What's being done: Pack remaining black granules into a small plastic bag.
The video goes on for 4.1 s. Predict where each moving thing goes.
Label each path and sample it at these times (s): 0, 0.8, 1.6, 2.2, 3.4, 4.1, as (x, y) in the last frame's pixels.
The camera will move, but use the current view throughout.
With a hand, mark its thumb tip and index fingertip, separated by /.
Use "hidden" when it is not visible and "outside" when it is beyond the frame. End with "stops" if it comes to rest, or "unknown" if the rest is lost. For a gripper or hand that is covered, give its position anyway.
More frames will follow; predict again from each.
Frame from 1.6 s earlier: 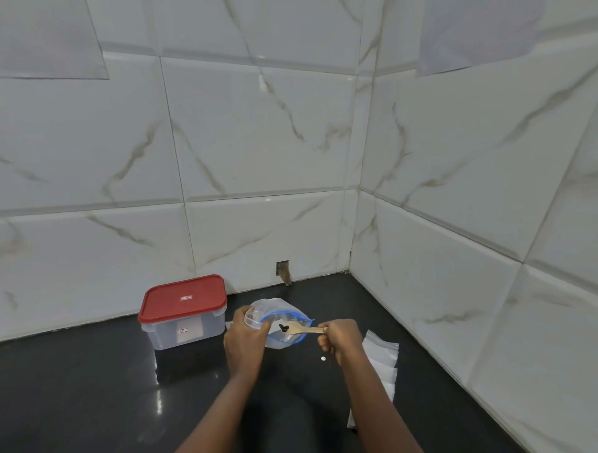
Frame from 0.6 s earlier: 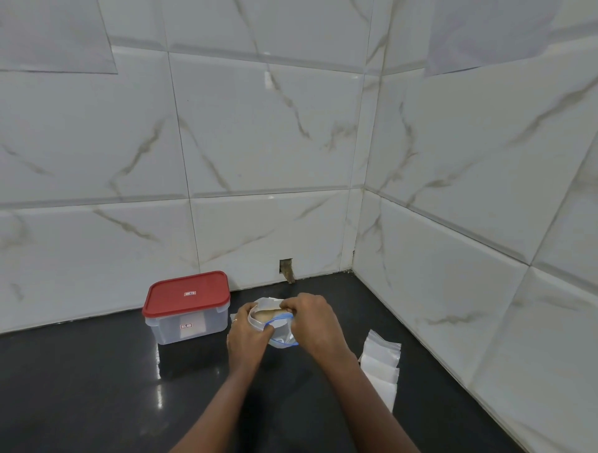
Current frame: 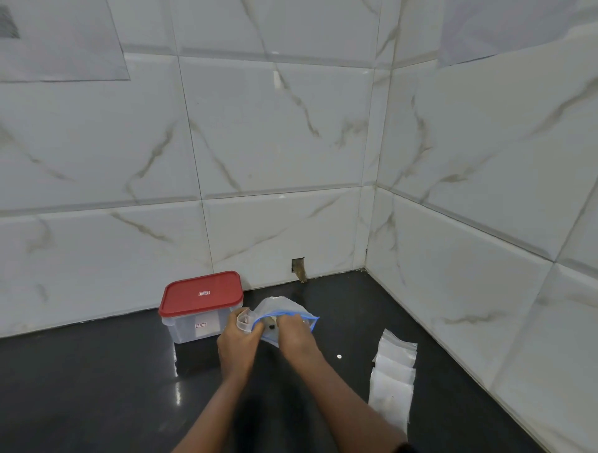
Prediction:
large clear zip bag with blue seal: (282, 312) (272, 313) (273, 313) (269, 312) (269, 319) (272, 321)
wooden spoon: hidden hidden hidden hidden (248, 328) (264, 331)
small plastic bag of black granules: (245, 321) (237, 321) (239, 322) (232, 323) (231, 325) (237, 330)
left hand: (264, 320)/(250, 310) (253, 317)/(241, 311) (252, 319)/(240, 312) (243, 320)/(232, 313) (242, 326)/(232, 315) (249, 329)/(238, 318)
right hand: (285, 331)/(282, 327) (266, 325)/(260, 320) (266, 323)/(266, 314) (262, 314)/(255, 321) (257, 333)/(258, 335) (274, 335)/(272, 333)

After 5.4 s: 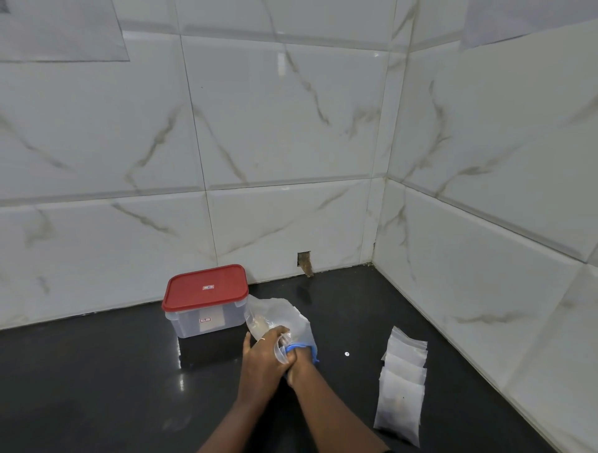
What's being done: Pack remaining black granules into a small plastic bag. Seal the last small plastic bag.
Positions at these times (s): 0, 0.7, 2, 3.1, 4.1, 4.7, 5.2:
large clear zip bag with blue seal: (283, 322) (300, 318) (285, 312) (276, 353) stops
wooden spoon: hidden (317, 338) (296, 326) (329, 352) (332, 368) stops
small plastic bag of black granules: (282, 348) (292, 321) (297, 337) (244, 359) (359, 373) (375, 373) (380, 372)
left hand: (291, 350)/(284, 330) (301, 318)/(284, 299) (303, 331)/(281, 307) (274, 351)/(247, 317) (323, 326)/(329, 328) (337, 325)/(343, 328) (354, 333)/(354, 333)
right hand: (291, 338)/(281, 342) (336, 346)/(324, 346) (306, 340)/(306, 321) (327, 377)/(325, 357) (360, 330)/(359, 329) (371, 335)/(369, 338) (368, 334)/(369, 334)

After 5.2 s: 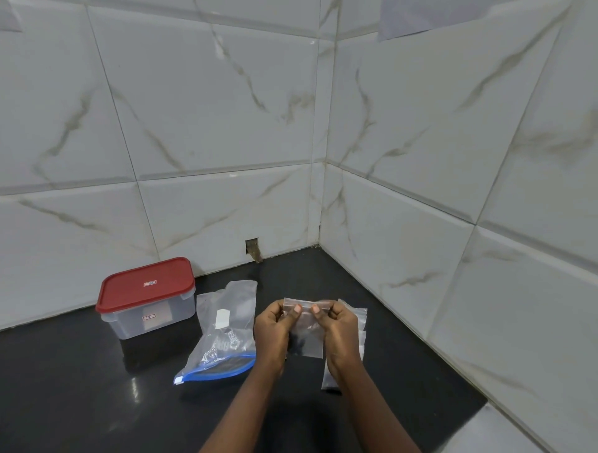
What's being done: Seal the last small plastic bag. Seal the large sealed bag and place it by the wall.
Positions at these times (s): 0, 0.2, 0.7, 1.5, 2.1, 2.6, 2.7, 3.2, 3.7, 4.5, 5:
large clear zip bag with blue seal: (221, 333) (221, 333) (221, 333) (221, 333) (221, 333) (224, 326) (226, 323) (232, 303) (240, 303) (241, 302) (248, 326)
small plastic bag of black granules: (306, 329) (314, 332) (339, 360) (346, 390) (307, 394) stops
left hand: (298, 307)/(299, 307) (305, 311)/(306, 311) (329, 331)/(331, 335) (326, 355)/(327, 353) (253, 313)/(257, 306) (201, 357)/(194, 361) (209, 353)/(208, 354) (203, 299)/(208, 297) (198, 277)/(204, 280) (190, 281)/(189, 300) (213, 336)/(215, 353)
right hand: (311, 306)/(311, 306) (319, 310)/(318, 310) (334, 335)/(335, 335) (356, 373)/(354, 370) (290, 340)/(292, 332) (196, 410)/(201, 375) (207, 378)/(208, 359) (272, 282)/(272, 283) (292, 277)/(285, 275) (290, 273)/(284, 284) (289, 324)/(290, 328)

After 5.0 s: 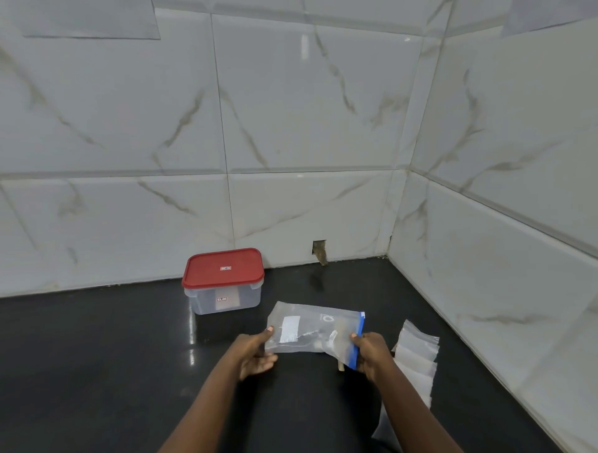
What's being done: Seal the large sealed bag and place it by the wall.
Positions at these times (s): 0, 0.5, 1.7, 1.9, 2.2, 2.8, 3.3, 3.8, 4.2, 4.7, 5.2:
large clear zip bag with blue seal: (314, 331) (309, 333) (298, 345) (298, 341) (306, 332) (300, 335) (299, 330) (299, 325) (305, 330) (299, 338) (297, 374)
left hand: (276, 330)/(275, 347) (268, 360)/(266, 362) (243, 381)/(260, 351) (264, 373)/(268, 354) (263, 359)/(268, 347) (269, 372)/(271, 363) (274, 365)/(277, 348) (277, 342)/(278, 337) (277, 363)/(283, 349) (276, 360)/(269, 350) (277, 369)/(284, 364)
right hand: (351, 336)/(350, 339) (356, 323)/(357, 328) (320, 372)/(326, 381) (319, 371)/(324, 373) (339, 354)/(341, 356) (331, 369)/(336, 362) (315, 379)/(326, 350) (323, 346)/(322, 340) (352, 360)/(347, 351) (327, 367)/(336, 361) (324, 379)/(318, 365)

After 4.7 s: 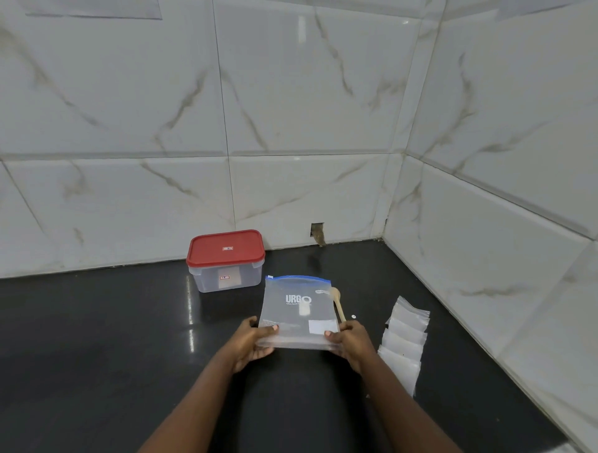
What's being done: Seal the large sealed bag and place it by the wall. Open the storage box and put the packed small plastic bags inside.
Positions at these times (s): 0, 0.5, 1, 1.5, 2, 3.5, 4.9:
large clear zip bag with blue seal: (299, 313) (297, 342) (299, 334) (306, 280) (294, 276) (321, 213) (319, 223)
left hand: (278, 331)/(270, 323) (279, 338)/(286, 335) (269, 281)/(274, 280) (257, 252)/(260, 251) (271, 235)/(276, 232) (296, 229)/(292, 228) (209, 253)/(202, 258)
right hand: (325, 337)/(334, 332) (323, 348)/(317, 336) (322, 302)/(321, 298) (335, 247)/(330, 247) (275, 229)/(272, 232) (345, 218)/(344, 221) (272, 253)/(267, 255)

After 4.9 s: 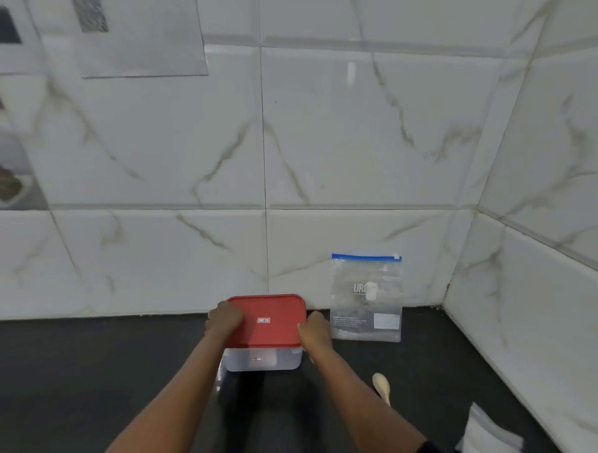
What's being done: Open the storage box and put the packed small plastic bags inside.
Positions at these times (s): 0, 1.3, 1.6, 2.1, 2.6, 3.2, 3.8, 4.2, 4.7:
small plastic bag of black granules: outside outside outside outside outside outside outside outside (453, 432)
clear plastic storage box: (263, 355) outside outside (304, 446) stops
red box lid: (264, 320) (314, 429) (316, 447) (342, 335) (271, 342) (268, 357) stops
left hand: (236, 316)/(228, 319) outside/(257, 398) outside/(258, 398) outside/(252, 392) (245, 360)/(238, 359) (279, 343)/(274, 324) outside outside (382, 394)/(376, 394)
right hand: (306, 326)/(300, 329) outside (249, 418)/(276, 448) (365, 278)/(360, 289) (309, 334)/(310, 340) (353, 365)/(350, 371) outside outside (451, 401)/(458, 403)

